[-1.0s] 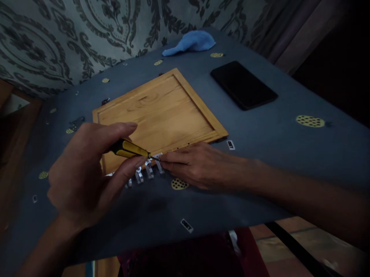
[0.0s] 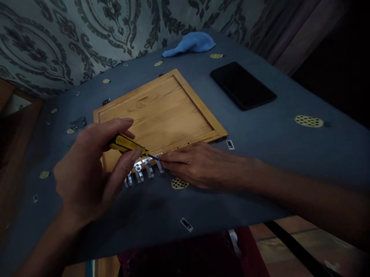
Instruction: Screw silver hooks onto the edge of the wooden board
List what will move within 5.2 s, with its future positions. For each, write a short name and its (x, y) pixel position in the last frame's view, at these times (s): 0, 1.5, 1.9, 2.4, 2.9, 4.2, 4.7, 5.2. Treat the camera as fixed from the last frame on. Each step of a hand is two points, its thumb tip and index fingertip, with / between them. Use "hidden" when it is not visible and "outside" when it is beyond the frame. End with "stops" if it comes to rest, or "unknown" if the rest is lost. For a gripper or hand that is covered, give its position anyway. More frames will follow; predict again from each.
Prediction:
yellow and black screwdriver: hidden (119, 144) (130, 146) (131, 148) (130, 149) (130, 148) (122, 147) hidden

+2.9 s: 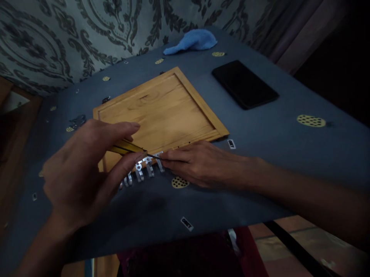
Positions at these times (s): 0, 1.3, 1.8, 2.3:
yellow and black screwdriver: (131, 148) (131, 146) (122, 145) hidden
left hand: (135, 150)/(137, 127) (133, 149)/(132, 121) (130, 147)/(123, 116) unknown

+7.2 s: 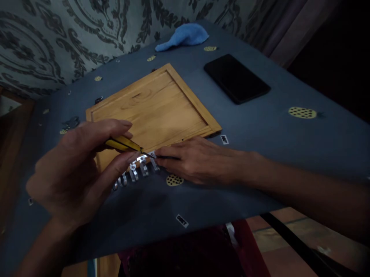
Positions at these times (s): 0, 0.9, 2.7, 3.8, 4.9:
yellow and black screwdriver: (128, 145) (113, 143) (119, 144) (122, 144) (122, 146)
left hand: (133, 153)/(130, 125) (116, 146)/(113, 118) (129, 158)/(129, 122) (128, 155)/(112, 118) (130, 153)/(121, 124)

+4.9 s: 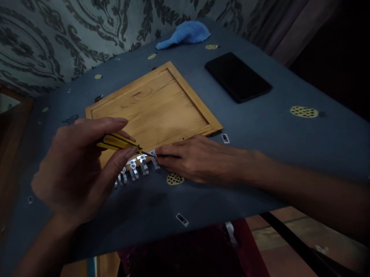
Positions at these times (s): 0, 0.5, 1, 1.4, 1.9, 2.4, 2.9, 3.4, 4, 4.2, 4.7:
yellow and black screwdriver: (123, 143) (127, 147) (133, 151) (141, 117) (156, 126) (163, 122) (160, 124) (154, 131) (111, 146) (113, 146) (111, 149)

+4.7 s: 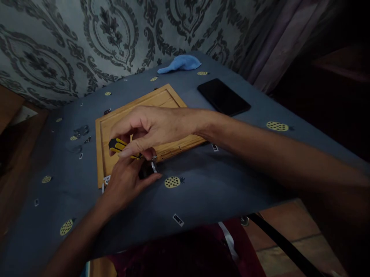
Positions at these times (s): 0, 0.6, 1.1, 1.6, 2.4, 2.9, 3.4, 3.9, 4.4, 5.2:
yellow and black screwdriver: (125, 149) (138, 141) (142, 141) (142, 129) (140, 138) (140, 139) (140, 139) (140, 137) (139, 137) (140, 144)
right hand: (120, 158)/(127, 156) (131, 142)/(116, 145) (130, 150)/(146, 139) (116, 133)/(148, 116) (121, 141)/(139, 134) (121, 143)/(138, 135) (128, 140)/(121, 140) (128, 136)/(126, 138) (127, 139)/(125, 140) (129, 153)/(144, 144)

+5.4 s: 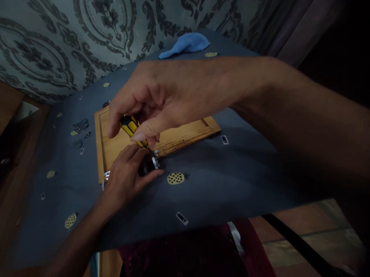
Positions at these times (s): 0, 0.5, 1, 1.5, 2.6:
yellow and black screwdriver: (135, 135) (137, 138) (133, 135) (146, 133) (140, 143)
right hand: (134, 139)/(110, 143) (128, 146)/(141, 139) (122, 141)/(123, 140) (138, 131)/(132, 131) (130, 154)/(156, 149)

